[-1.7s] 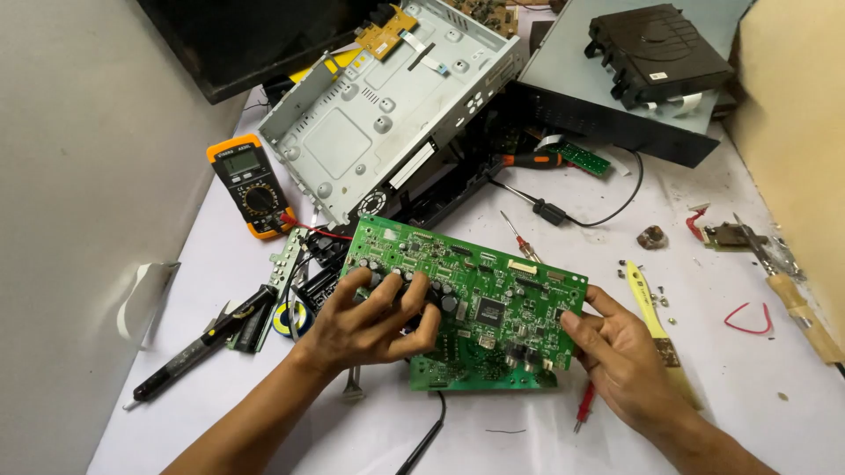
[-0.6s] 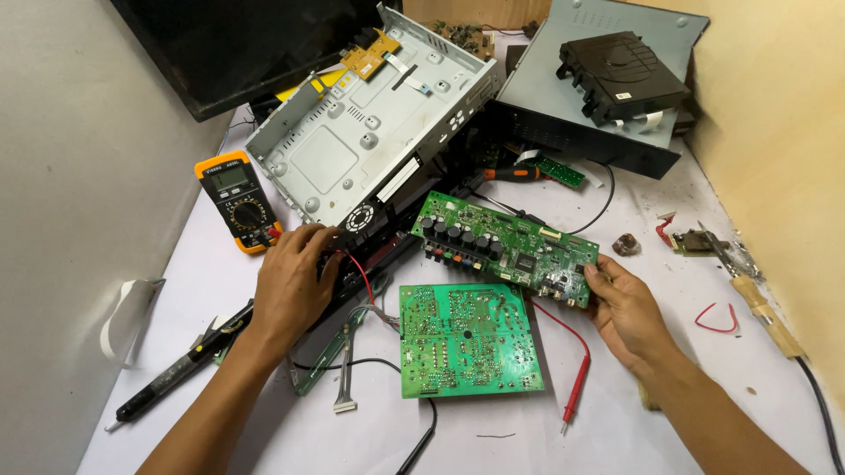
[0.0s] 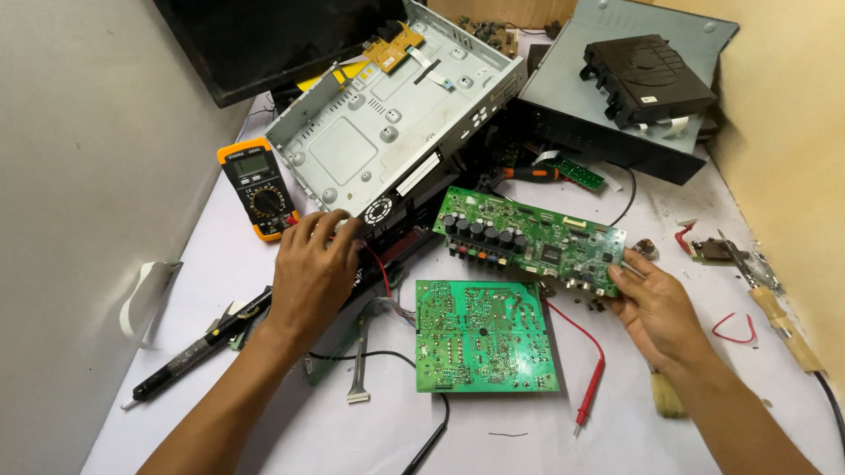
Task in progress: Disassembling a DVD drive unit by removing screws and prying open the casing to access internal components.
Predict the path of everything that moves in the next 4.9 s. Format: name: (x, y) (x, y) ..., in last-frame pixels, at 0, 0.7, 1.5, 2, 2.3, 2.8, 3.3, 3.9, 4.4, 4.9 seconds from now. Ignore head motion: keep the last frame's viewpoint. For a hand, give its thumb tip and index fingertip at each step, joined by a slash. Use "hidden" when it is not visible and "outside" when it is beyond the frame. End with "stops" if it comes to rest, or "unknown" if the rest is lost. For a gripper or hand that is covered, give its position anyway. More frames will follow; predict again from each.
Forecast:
long green circuit board with capacitors: (529, 243) (403, 126) (395, 145) stops
square green power supply board: (485, 336) (465, 341) (460, 330) (444, 156) (410, 103) (391, 102) (384, 106) (374, 121) stops
black DVD drive unit: (647, 79) (647, 79) (647, 79) (647, 79) (641, 76) (637, 68) (628, 71) (532, 197) (482, 323) (484, 353)
left hand: (357, 239)/(357, 222) (473, 409)/(483, 327) (461, 412)/(496, 293) (430, 234)/(428, 124) (419, 160)/(388, 79) (409, 139)/(377, 86) (404, 147)/(372, 93) (425, 258)/(403, 189) (445, 317)/(434, 289) (448, 358)/(436, 310)
right hand: (613, 274)/(620, 248) (473, 98)/(478, 77) (446, 90)/(445, 69) (628, 130)/(627, 110) (632, 114)/(654, 88) (602, 112)/(672, 66) (595, 95)/(666, 51) (609, 228)/(574, 250) (576, 326)/(544, 342) (541, 367)/(510, 327)

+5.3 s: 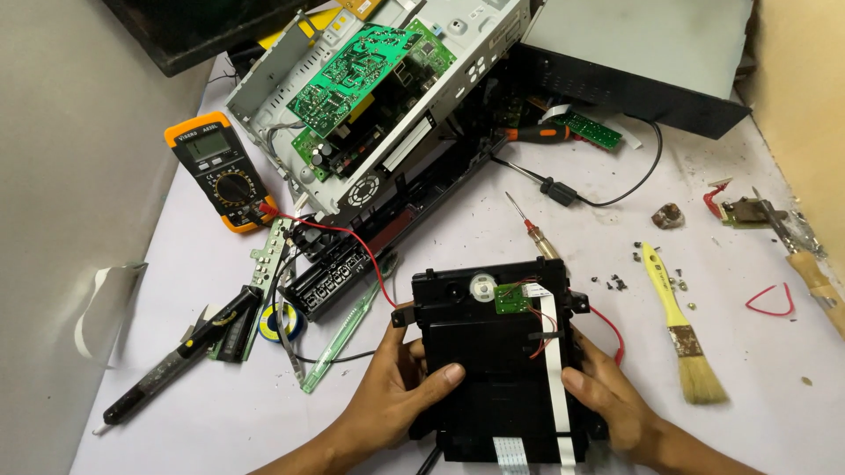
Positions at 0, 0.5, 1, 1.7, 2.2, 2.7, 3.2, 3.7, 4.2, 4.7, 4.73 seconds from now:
black DVD drive unit: (496, 363) (497, 363) (497, 364) (495, 364) (494, 363) (495, 361) (504, 358) (508, 354) (501, 343) (488, 320) (489, 320)
left hand: (456, 370)/(441, 310) (456, 369)/(444, 313) (455, 370)/(443, 317) (455, 368)/(443, 313) (454, 365)/(448, 317) (452, 365)/(446, 313) (440, 365)/(443, 320) (444, 377)/(445, 296) (445, 384)/(434, 288) (444, 375)/(418, 276) (445, 376)/(415, 276)
right hand: (564, 367)/(535, 315) (568, 366)/(537, 317) (572, 365)/(549, 321) (569, 359)/(529, 316) (567, 356)/(523, 320) (565, 353)/(519, 322) (587, 357)/(553, 341) (594, 369)/(574, 336) (595, 324)/(540, 294) (573, 324)/(551, 284) (573, 323)/(552, 285)

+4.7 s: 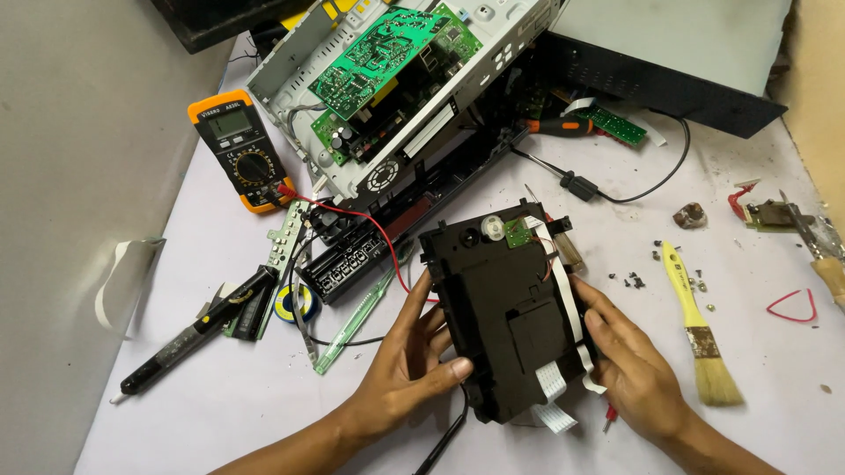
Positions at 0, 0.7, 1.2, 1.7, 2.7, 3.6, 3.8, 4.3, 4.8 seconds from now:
black DVD drive unit: (510, 311) (512, 320) (512, 319) (545, 274) (544, 262) (522, 282) (509, 315) (486, 315) (482, 300)
left hand: (464, 365)/(436, 264) (475, 371)/(439, 264) (476, 374)/(440, 264) (465, 361)/(460, 265) (467, 370)/(463, 273) (461, 369)/(459, 277) (409, 316)/(476, 285) (425, 305)/(436, 283) (417, 295)/(421, 277)
right hand: (593, 320)/(571, 280) (585, 311)/(558, 285) (590, 309)/(564, 281) (638, 299)/(620, 256) (620, 323)/(638, 258) (606, 362)/(649, 315) (608, 377)/(610, 361) (553, 386)/(508, 367) (597, 329)/(564, 293)

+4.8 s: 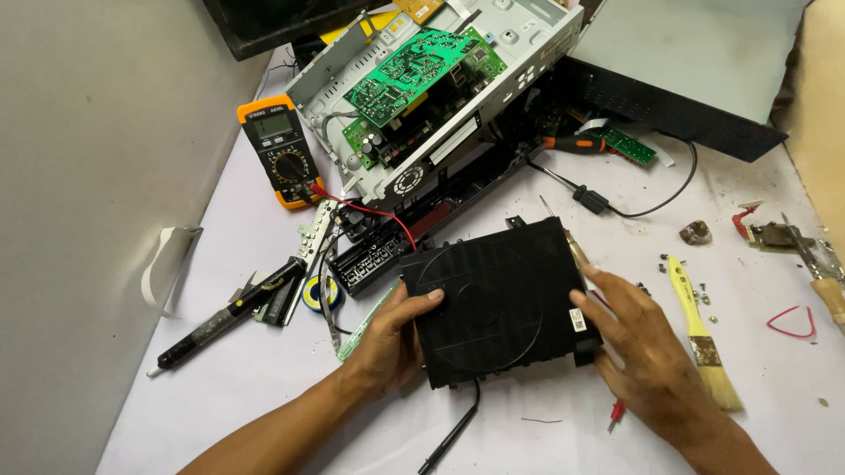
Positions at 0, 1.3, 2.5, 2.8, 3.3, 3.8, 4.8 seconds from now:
black DVD drive unit: (499, 303) (486, 291) (503, 303) (512, 304) (534, 310) (554, 306) (554, 294)
left hand: (438, 295)/(441, 280) (413, 284)/(423, 275) (432, 282)/(462, 285) (424, 280)/(460, 282) (425, 287)/(485, 301) (448, 291)/(459, 313) (458, 304)/(454, 257)
right hand: (605, 337)/(577, 298) (581, 345)/(594, 312) (613, 338)/(618, 336) (623, 334)/(629, 331) (654, 331)/(662, 330) (682, 319)/(688, 316) (680, 327)/(683, 322)

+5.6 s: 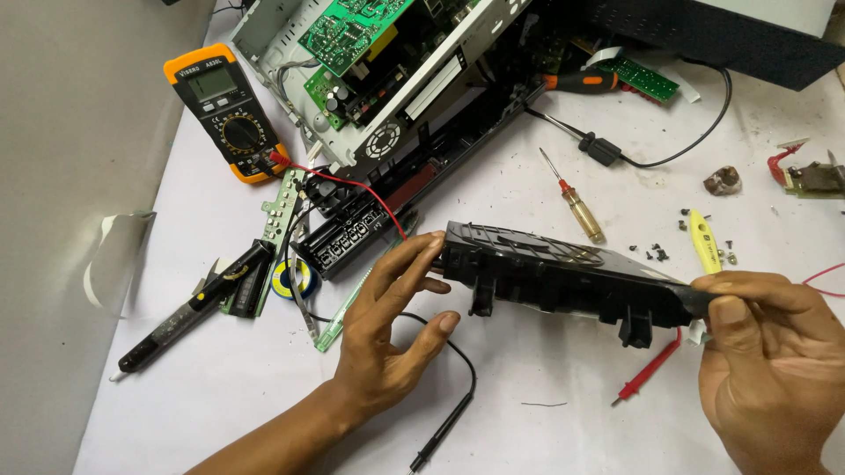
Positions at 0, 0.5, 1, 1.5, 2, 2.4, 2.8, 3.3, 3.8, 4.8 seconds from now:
black DVD drive unit: (561, 274) (572, 276) (580, 278) (592, 282) (592, 285) (591, 273) (574, 251) (576, 258) (591, 265) (562, 302)
left hand: (451, 310)/(436, 248) (459, 327)/(445, 254) (467, 336)/(453, 261) (485, 374)/(476, 294) (496, 414)/(516, 344) (490, 397)/(506, 324) (478, 368)/(484, 288) (476, 371)/(485, 290) (463, 321)/(455, 250) (484, 390)/(494, 304)
right hand: (728, 294)/(727, 289) (740, 282)/(739, 274) (752, 282)/(750, 271) (768, 279)/(762, 261) (776, 249)/(754, 236) (764, 268)/(755, 230) (680, 291)/(714, 230) (677, 269)/(697, 229) (723, 276)/(735, 232) (641, 251)/(622, 250)

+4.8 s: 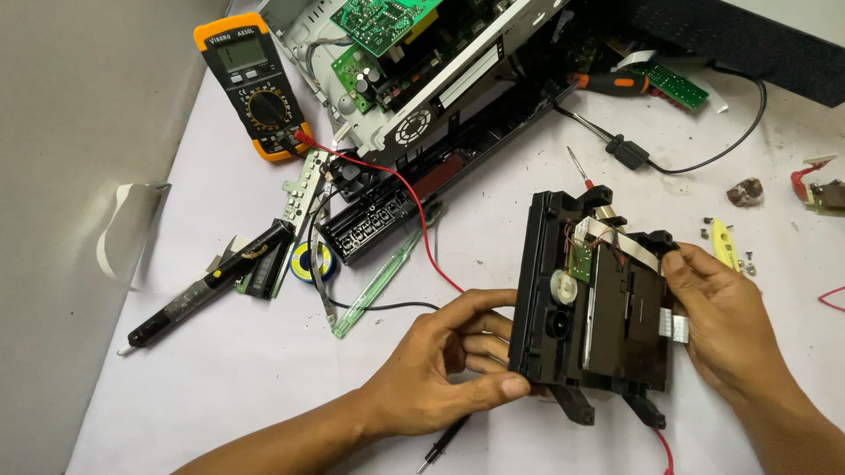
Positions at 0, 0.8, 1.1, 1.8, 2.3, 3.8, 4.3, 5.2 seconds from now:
black DVD drive unit: (591, 303) (585, 308) (585, 309) (579, 312) (576, 313) (573, 301) (572, 301) (605, 270)
left hand: (521, 387)/(529, 301) (529, 408)/(537, 309) (531, 412)/(537, 313) (531, 411)/(532, 317) (525, 408)/(523, 317) (503, 360)/(513, 309) (509, 335)/(508, 307) (486, 320)/(484, 271)
right hand: (668, 257)/(647, 256) (638, 275)/(631, 245) (635, 276)/(628, 246) (627, 280)/(625, 244) (649, 283)/(651, 255) (568, 353)/(568, 305) (563, 355)/(567, 305) (657, 307)/(706, 244)

